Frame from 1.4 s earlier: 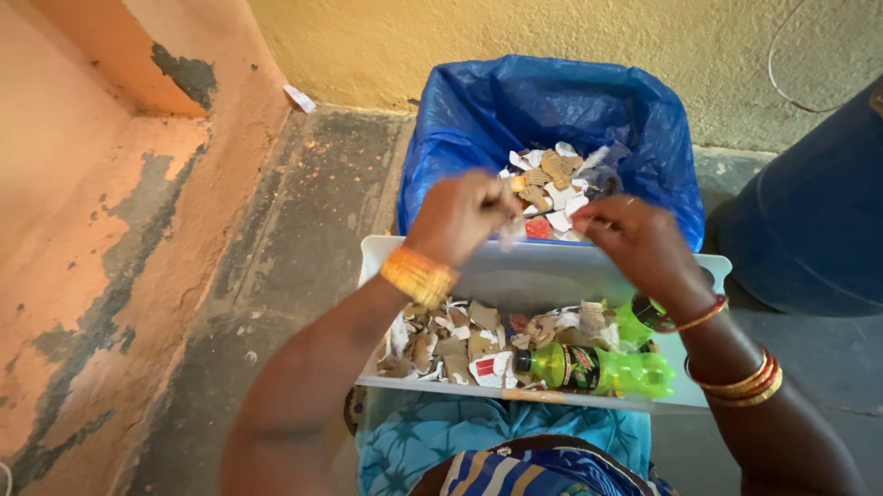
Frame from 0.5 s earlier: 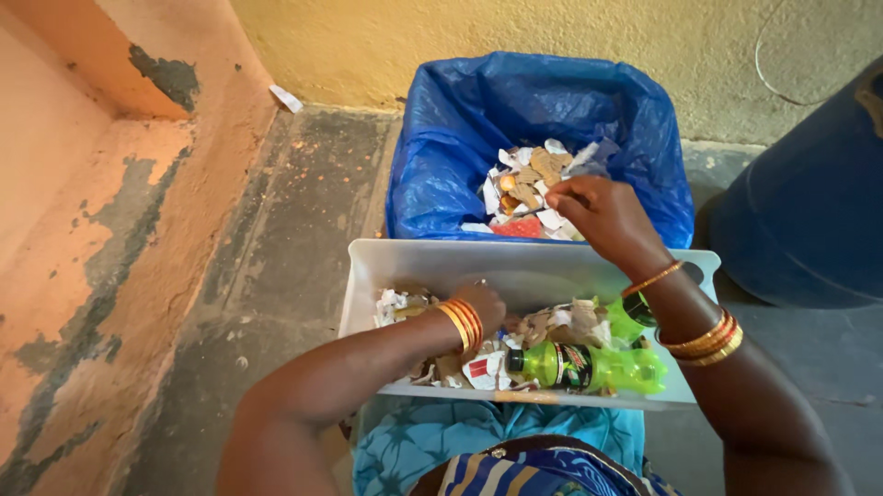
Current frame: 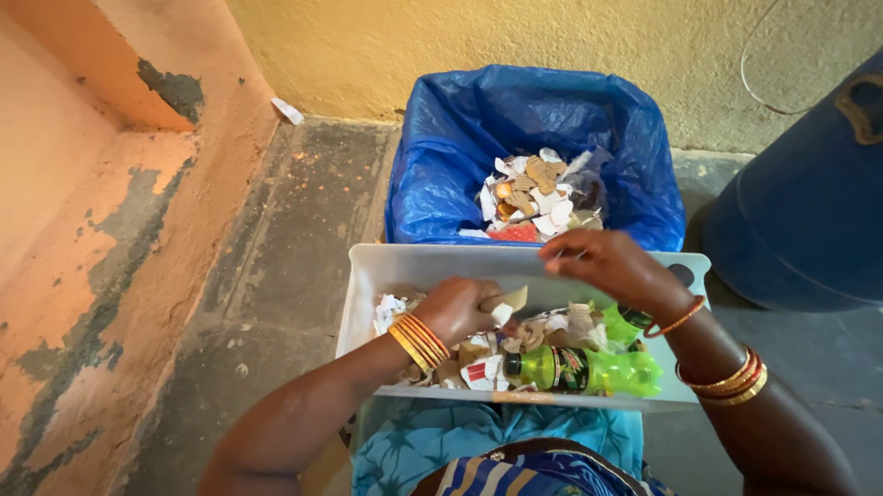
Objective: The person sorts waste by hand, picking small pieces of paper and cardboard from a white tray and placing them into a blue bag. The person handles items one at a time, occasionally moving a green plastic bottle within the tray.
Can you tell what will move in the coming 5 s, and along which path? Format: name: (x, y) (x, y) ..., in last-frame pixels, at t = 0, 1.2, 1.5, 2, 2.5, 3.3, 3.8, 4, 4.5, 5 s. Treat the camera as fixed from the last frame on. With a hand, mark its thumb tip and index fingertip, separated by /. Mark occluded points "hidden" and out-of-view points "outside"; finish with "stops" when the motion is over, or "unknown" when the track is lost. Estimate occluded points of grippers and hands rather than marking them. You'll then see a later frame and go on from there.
white carton piece with red stripes: (480, 372) (480, 372) (480, 372) (491, 366) (511, 311) (520, 313) (532, 242) (571, 161) (513, 203) (513, 203)
pale curved cardboard scrap: (506, 303) (546, 175) hidden hidden hidden hidden hidden hidden hidden hidden
small brown cardboard piece: hidden hidden hidden hidden hidden hidden (480, 315) (494, 314) (496, 268) hidden
left hand: (503, 328)/(490, 311) (491, 345)/(494, 314) (461, 368)/(469, 356) (470, 387)/(483, 358) (486, 316)/(475, 319) (502, 316)/(486, 307) (496, 297)/(495, 306) (488, 309)/(495, 307) (490, 272)/(485, 275) (442, 376)/(458, 356)
right hand: (552, 269)/(543, 257) (550, 192)/(554, 167) (548, 199)/(551, 180) (559, 192)/(560, 183) (564, 192)/(565, 185) (541, 239)/(537, 223) (546, 241)/(539, 232) (574, 175)/(577, 165) (508, 274)/(502, 264) (550, 201)/(566, 162)

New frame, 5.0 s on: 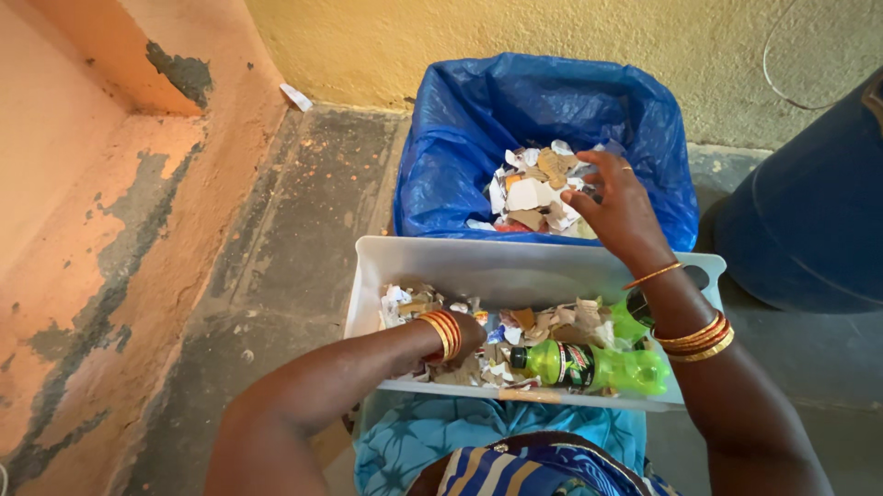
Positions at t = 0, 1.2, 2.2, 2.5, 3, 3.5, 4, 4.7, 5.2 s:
small white paper piece: hidden hidden (494, 311) (503, 306) (551, 183) hidden hidden hidden hidden
brown cardboard strip: hidden hidden hidden hidden hidden hidden (503, 323) (516, 258) (581, 144)
left hand: (447, 368)/(464, 349) (505, 298)/(500, 301) (500, 320)/(499, 304) (492, 304)/(502, 301) (510, 273)/(513, 278) (471, 332)/(470, 329) (494, 299)/(492, 297) (494, 249)/(485, 239) (504, 347)/(512, 320)
right hand: (563, 195)/(580, 155) (570, 180)/(570, 173) (564, 198)/(567, 180) (561, 200)/(560, 183) (567, 187)/(563, 181) (569, 186)/(570, 175) (566, 193)/(563, 182) (523, 283)/(502, 252) (595, 148)/(593, 139)

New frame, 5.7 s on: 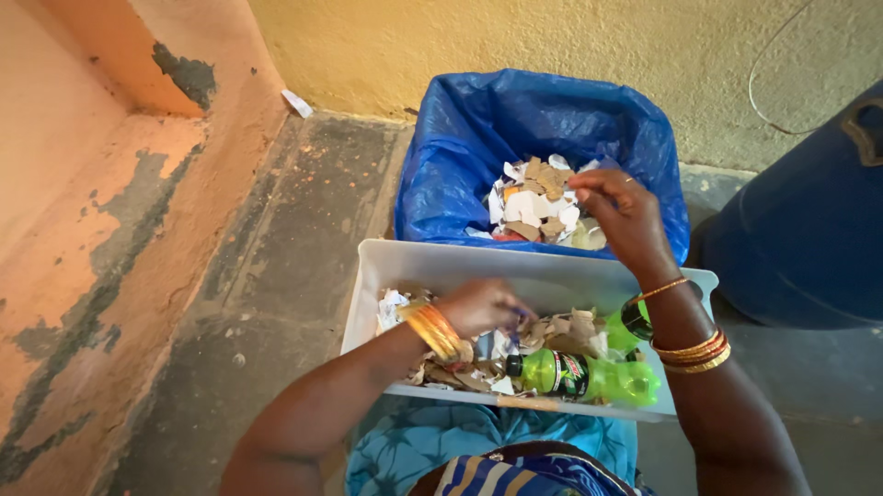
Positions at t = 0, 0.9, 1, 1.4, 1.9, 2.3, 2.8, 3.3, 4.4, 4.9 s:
blue and white carton scrap: (513, 331) (522, 206) stops
crumpled white paper: hidden (478, 317) (478, 317) (506, 324) (512, 326) (512, 326) hidden hidden hidden hidden
left hand: (519, 322)/(529, 322) (426, 372)/(429, 354) (439, 350)/(446, 337) (487, 320)/(488, 307) (480, 332)/(482, 317) (442, 378)/(456, 370) (496, 298)/(484, 304) (486, 352)/(497, 328) (510, 264)/(507, 257) (495, 337)/(500, 339)
right hand: (581, 194)/(574, 185) (565, 193)/(565, 171) (573, 196)/(573, 180) (580, 193)/(577, 184) (576, 193)/(573, 184) (572, 197)/(569, 191) (541, 254)/(530, 237) (573, 183)/(586, 155) (527, 267)/(520, 254) (586, 183)/(589, 171)

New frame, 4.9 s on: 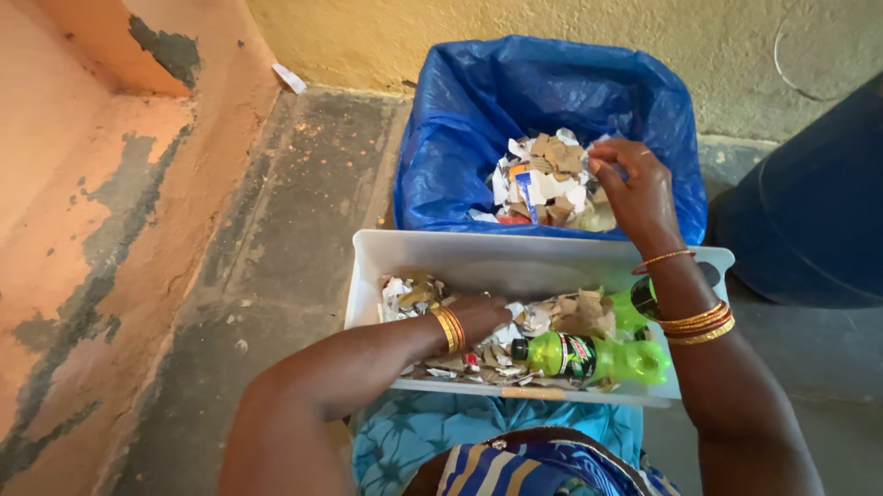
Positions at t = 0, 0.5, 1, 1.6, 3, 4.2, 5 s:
white-backed cardboard scrap: hidden (505, 272) (544, 214) (564, 197) (564, 197) hidden hidden
left hand: (499, 325)/(504, 326) (512, 262)/(518, 244) (525, 287)/(513, 277) (518, 315)/(531, 307) (497, 330)/(493, 330) (479, 315)/(468, 304) (509, 289)/(530, 277)
right hand: (593, 166)/(596, 153) (564, 200)/(554, 194) (564, 210)/(559, 202) (605, 173)/(605, 162) (591, 178)/(598, 157) (583, 182)/(576, 173) (592, 180)/(596, 160)

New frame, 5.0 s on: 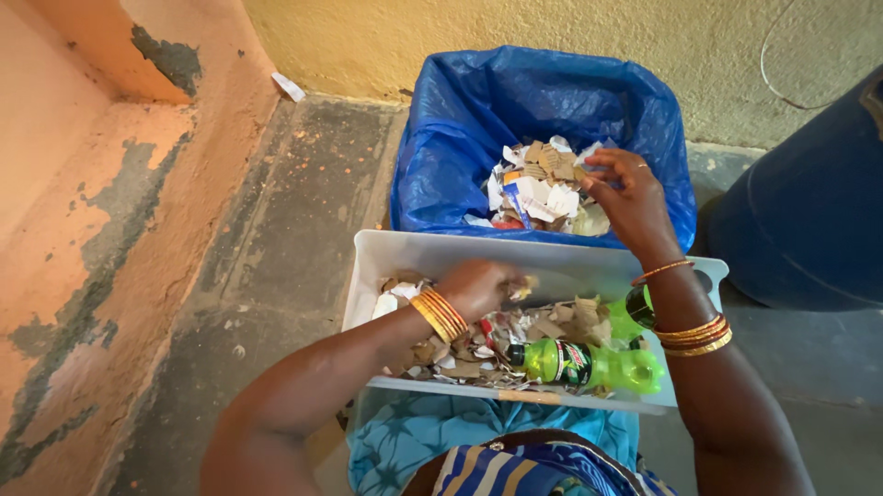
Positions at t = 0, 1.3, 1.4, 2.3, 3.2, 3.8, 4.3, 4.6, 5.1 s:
corrugated cardboard piece: hidden hidden hidden (520, 286) (530, 175) stops
white and tan paper scrap: hidden hidden hidden hidden hidden (510, 293) (495, 297) (496, 303) (519, 278)
left hand: (505, 290)/(525, 278) (549, 338)/(552, 336) (529, 335)/(526, 333) (505, 295)/(500, 288) (467, 363)/(485, 334) (490, 308)/(493, 302) (492, 307)/(495, 297) (487, 315)/(496, 279) (501, 289)/(496, 223)
right hand: (586, 183)/(591, 163) (573, 186)/(584, 162) (575, 187)/(583, 166) (547, 222)/(545, 217) (571, 190)/(588, 152) (585, 188)/(589, 169) (582, 185)/(585, 168) (581, 188)/(583, 169) (529, 280)/(512, 258)

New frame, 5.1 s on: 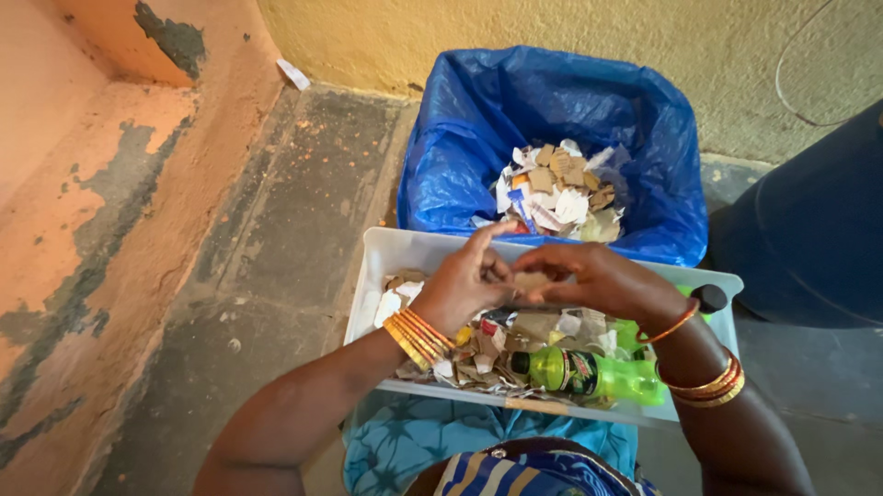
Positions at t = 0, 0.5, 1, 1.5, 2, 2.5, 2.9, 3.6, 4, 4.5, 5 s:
small beige cardboard bit: hidden hidden hidden (516, 292) (578, 173) hidden hidden hidden hidden hidden hidden
large brown cardboard piece: hidden hidden (534, 326) (534, 326) (547, 311) (561, 294) (572, 282) (570, 201) (561, 175) stops
twisted white paper scrap: hidden hidden hidden hidden hidden hidden hidden hidden hidden (520, 267) (565, 207)
left hand: (513, 296)/(509, 228) (485, 337)/(497, 324) (509, 315)/(511, 318) (512, 292)/(509, 292) (536, 296)/(537, 292) (535, 324)/(540, 318) (547, 289)/(545, 281) (459, 289)/(461, 285) (438, 276)/(430, 283) (494, 258)/(491, 250) (514, 279)/(498, 282)
right hand: (542, 288)/(525, 265) (587, 188)/(601, 160) (603, 193)/(607, 175) (580, 212)/(577, 200) (594, 191)/(592, 182) (612, 184)/(612, 174) (602, 200)/(599, 193) (581, 217)/(573, 180) (580, 168)/(599, 118) (550, 255)/(541, 237) (582, 218)/(585, 211)

